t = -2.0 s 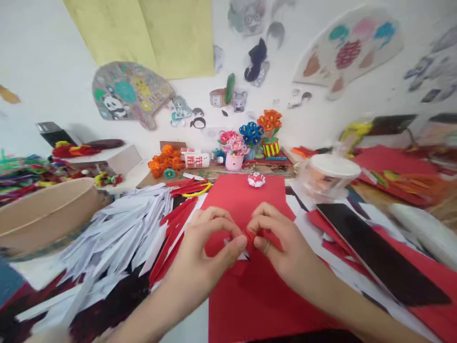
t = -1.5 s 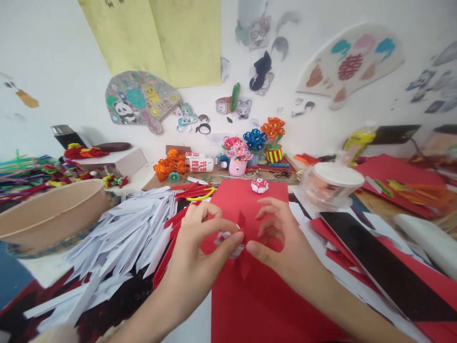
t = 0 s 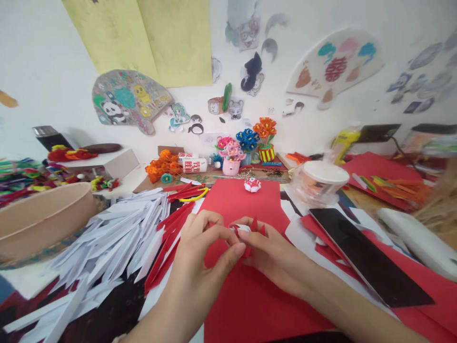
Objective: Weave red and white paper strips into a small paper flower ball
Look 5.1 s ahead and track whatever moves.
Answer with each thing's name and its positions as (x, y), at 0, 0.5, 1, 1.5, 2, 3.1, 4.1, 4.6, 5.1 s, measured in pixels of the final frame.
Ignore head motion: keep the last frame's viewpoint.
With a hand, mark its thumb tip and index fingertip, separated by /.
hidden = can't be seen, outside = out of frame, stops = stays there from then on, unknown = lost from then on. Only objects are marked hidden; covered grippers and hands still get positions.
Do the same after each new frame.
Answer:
red and white paper flower ball: (243, 239) (243, 244) (242, 246) (238, 239) (237, 240) (236, 230) (235, 239) (237, 239) (239, 238)
left hand: (239, 240)/(239, 252) (232, 232)/(234, 247) (230, 231)/(232, 245) (228, 229)/(230, 241) (222, 228)/(227, 241) (235, 242)/(233, 242) (235, 233)/(226, 248) (233, 228)/(225, 233) (237, 235)/(231, 233)
right hand: (239, 229)/(240, 233) (241, 228)/(242, 240) (239, 230)/(239, 239) (241, 226)/(238, 238) (236, 231)/(231, 233) (246, 232)/(234, 209) (232, 257)/(226, 232) (233, 252)/(238, 244) (238, 243)/(233, 235)

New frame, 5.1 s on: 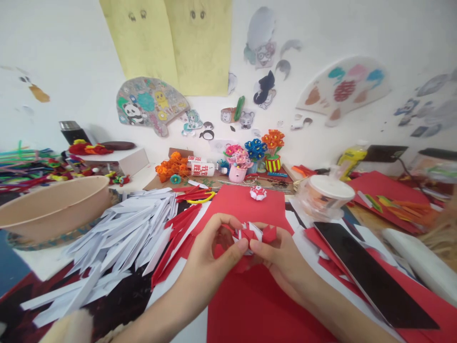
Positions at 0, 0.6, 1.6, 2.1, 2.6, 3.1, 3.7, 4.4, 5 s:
red and white paper flower ball: (248, 240) (241, 232) (238, 233) (244, 234) (244, 235) (245, 232) (245, 240) (245, 242) (246, 237)
left hand: (247, 236)/(240, 234) (231, 245)/(234, 216) (237, 248)/(240, 242) (239, 250)/(246, 248) (239, 251)/(247, 253) (239, 252)/(243, 255) (241, 276)/(244, 272) (247, 266)/(238, 280) (243, 258)/(243, 264)
right hand: (247, 244)/(242, 237) (246, 248)/(241, 211) (244, 243)/(243, 227) (247, 244)/(244, 238) (249, 243)/(241, 240) (254, 245)/(246, 245) (253, 259)/(254, 279) (256, 262)/(260, 286) (263, 249)/(253, 260)

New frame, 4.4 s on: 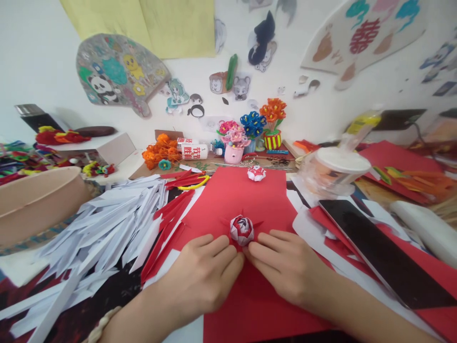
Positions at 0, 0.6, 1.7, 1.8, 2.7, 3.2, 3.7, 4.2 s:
red and white paper flower ball: (241, 231) (242, 226) (246, 227) (246, 228) (247, 243) (250, 245) (249, 245) (251, 242)
left hand: (243, 261)/(235, 273) (239, 253)/(239, 255) (236, 234)/(245, 240) (239, 235)/(246, 239) (246, 230)/(245, 245) (242, 227)/(239, 244) (241, 225)/(238, 244) (241, 231)/(236, 245)
right hand: (255, 253)/(259, 275) (262, 238)/(251, 249) (263, 231)/(255, 245) (265, 231)/(255, 244) (237, 267)/(233, 230) (240, 264)/(235, 230) (240, 271)/(235, 226) (243, 271)/(238, 215)

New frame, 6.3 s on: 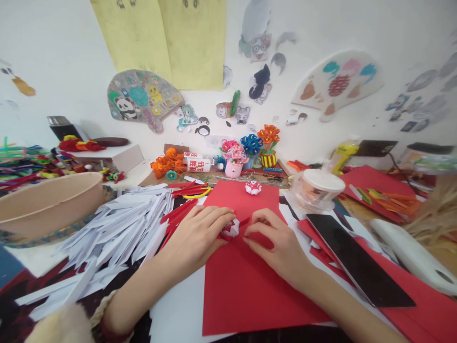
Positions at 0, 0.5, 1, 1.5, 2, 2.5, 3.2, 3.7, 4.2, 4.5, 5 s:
red and white paper flower ball: (231, 228) (239, 220) (240, 226) (241, 226) (237, 235) (233, 239) (236, 236) (241, 232) stops
left hand: (228, 240)/(238, 222) (237, 230)/(244, 227) (243, 235)/(245, 236) (239, 236)/(247, 239) (240, 265)/(236, 272) (236, 279)/(242, 266) (235, 263)/(240, 262) (226, 233)/(231, 233) (235, 242)/(237, 239) (237, 244)/(236, 239) (240, 244)/(238, 243)
right hand: (250, 235)/(246, 239) (248, 235)/(247, 241) (246, 239)/(246, 233) (256, 234)/(248, 235) (250, 256)/(252, 274) (250, 257)/(254, 277) (256, 249)/(247, 261) (267, 229)/(252, 235) (248, 240)/(249, 240) (250, 239)/(250, 244) (255, 238)/(250, 253)

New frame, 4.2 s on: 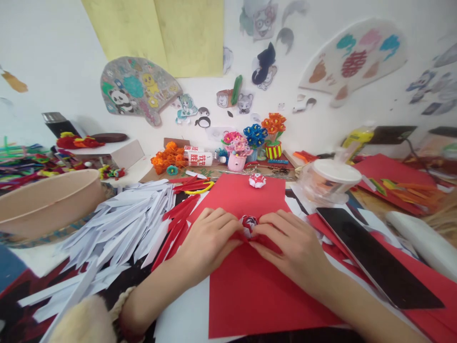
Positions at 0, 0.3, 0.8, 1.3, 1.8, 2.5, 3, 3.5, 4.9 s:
red and white paper flower ball: (248, 227) (248, 227) (249, 228) (247, 223) (246, 224) (246, 221) (243, 219) (243, 220) (255, 232)
left hand: (241, 239)/(242, 236) (242, 241)/(242, 236) (246, 241)/(244, 240) (244, 235)/(246, 237) (243, 234)/(245, 236) (238, 231)/(241, 231) (249, 244)/(246, 242) (241, 234)/(245, 235) (254, 239)/(249, 243)
right hand: (254, 237)/(255, 238) (257, 236)/(256, 241) (262, 235)/(257, 251) (264, 232)/(261, 232) (261, 233)/(258, 232) (264, 230)/(259, 231) (258, 236)/(253, 241) (257, 235)/(249, 238) (246, 248)/(235, 223)

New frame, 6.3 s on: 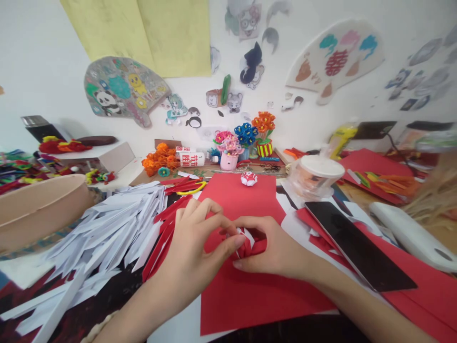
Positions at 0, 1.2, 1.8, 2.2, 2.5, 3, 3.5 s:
red and white paper flower ball: (245, 243) (245, 248) (243, 251) (238, 250) (238, 239) (243, 232) (241, 223)
left hand: (241, 233)/(234, 242) (243, 234)/(237, 247) (242, 232)/(234, 248) (241, 232)/(235, 247) (225, 218)/(226, 226) (243, 244)/(242, 225) (240, 235)/(234, 220)
right hand: (236, 267)/(224, 244) (237, 271)/(225, 251) (233, 280)/(223, 253) (233, 254)/(216, 232) (237, 244)/(230, 200) (250, 254)/(241, 203) (249, 236)/(256, 225)

